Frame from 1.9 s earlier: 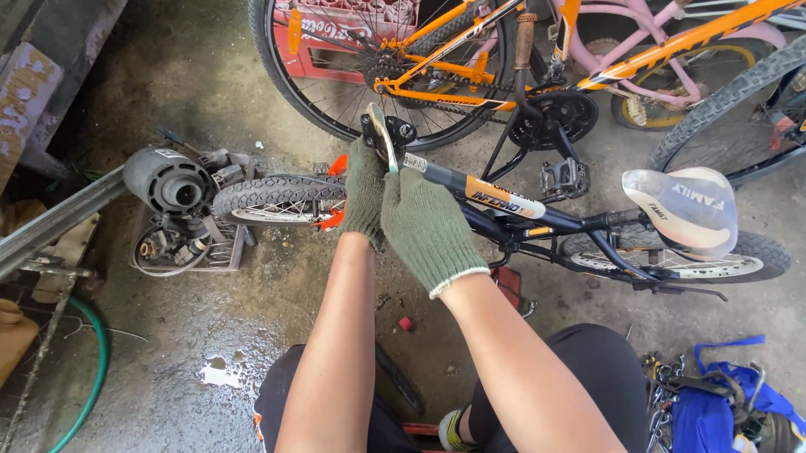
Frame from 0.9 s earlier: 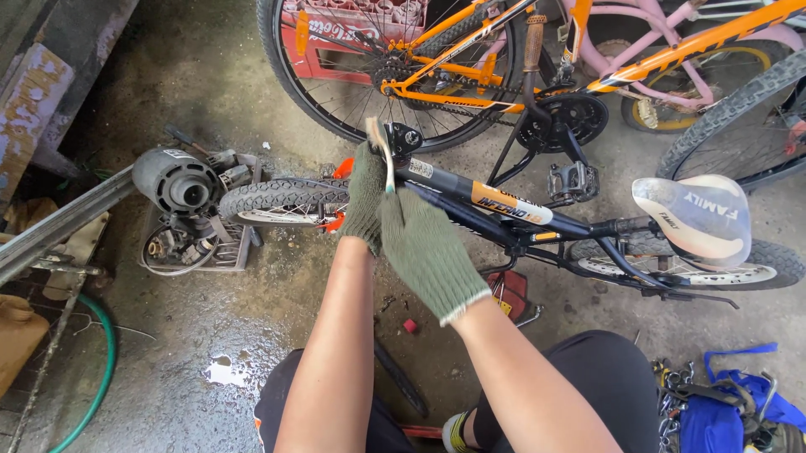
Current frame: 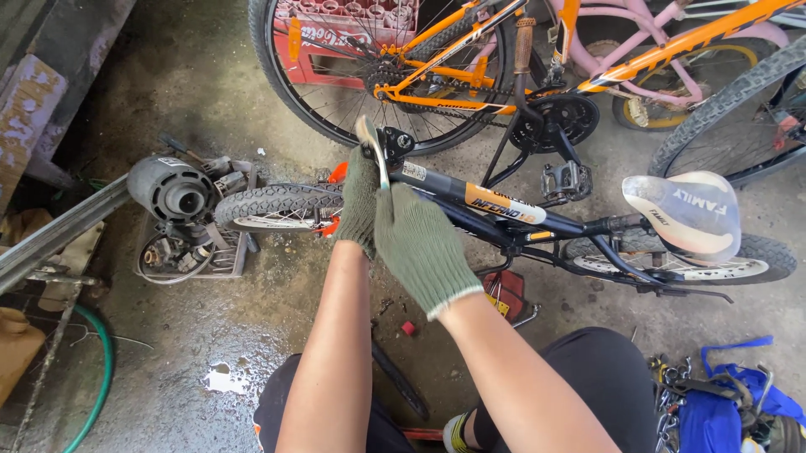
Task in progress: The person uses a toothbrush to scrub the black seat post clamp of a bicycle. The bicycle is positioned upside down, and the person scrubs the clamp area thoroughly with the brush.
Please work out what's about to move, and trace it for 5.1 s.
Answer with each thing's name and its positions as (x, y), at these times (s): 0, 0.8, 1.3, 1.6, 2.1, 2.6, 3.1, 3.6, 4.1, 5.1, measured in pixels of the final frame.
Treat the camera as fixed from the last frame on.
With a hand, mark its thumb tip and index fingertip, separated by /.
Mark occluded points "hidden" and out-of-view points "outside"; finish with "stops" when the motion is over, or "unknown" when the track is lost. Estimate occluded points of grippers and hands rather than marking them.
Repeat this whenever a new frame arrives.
toothbrush: (378, 152) (380, 143) (396, 152) (388, 163) (429, 152) (415, 172) (411, 184) (403, 191) (475, 224) (741, 139)
small black Inferno bicycle: (504, 220) (504, 222) (504, 223) (505, 222) (505, 222) (504, 219) (506, 220) (509, 220) (506, 219) (521, 218)
left hand: (362, 143)/(381, 150) (414, 150)/(384, 153) (417, 184)/(393, 151) (416, 170)/(384, 149) (397, 178)/(386, 152) (397, 175)/(383, 149) (404, 179)/(389, 158) (407, 172)/(399, 151) (411, 177)/(382, 129) (377, 123)/(406, 147)
right hand: (382, 186)/(391, 194) (381, 171)/(392, 181) (394, 182)/(403, 193) (394, 208)/(403, 211) (419, 192)/(415, 201) (407, 202)/(397, 212) (413, 187)/(383, 200) (411, 229)/(386, 241) (477, 272)/(469, 266) (721, 173)/(710, 169)

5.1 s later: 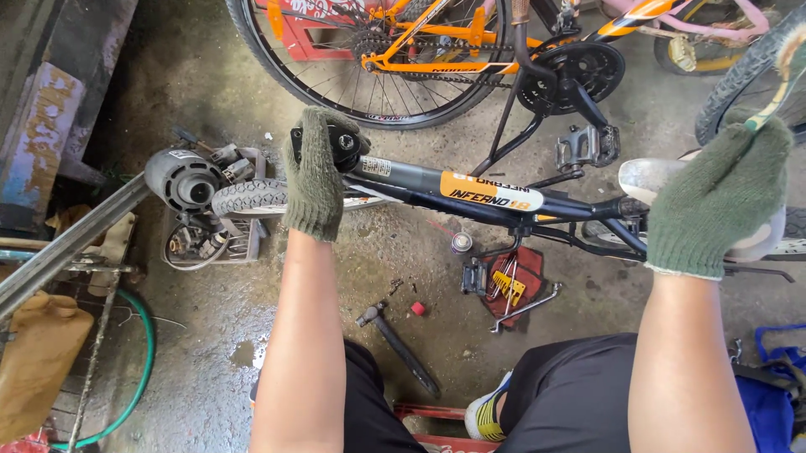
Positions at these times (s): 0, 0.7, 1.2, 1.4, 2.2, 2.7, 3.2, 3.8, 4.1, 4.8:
toothbrush: (781, 86) (760, 56) (767, 55) (766, 59) (735, 65) (745, 61) (753, 63) (751, 61) (759, 66) (738, 57)
small black Inferno bicycle: (489, 204) (497, 190) (498, 185) (499, 185) (509, 175) (505, 169) (509, 167) (508, 163) (512, 169) (499, 174)
left hand: (310, 109)/(357, 131) (330, 82)/(361, 105) (360, 88)/(357, 91) (362, 89)/(360, 102) (331, 60)/(368, 45) (323, 24)/(368, 60) (356, 9)/(387, 64) (326, 12)/(371, 43) (326, 33)/(367, 58) (357, 140)/(332, 94)
right hand: (750, 134)/(738, 128) (738, 107)/(718, 109) (744, 102)/(726, 109) (742, 104)/(722, 110) (731, 110)/(723, 111) (730, 109)/(727, 105) (736, 106)/(734, 105) (729, 104)/(728, 114) (736, 107)/(736, 111) (719, 104)/(721, 106)

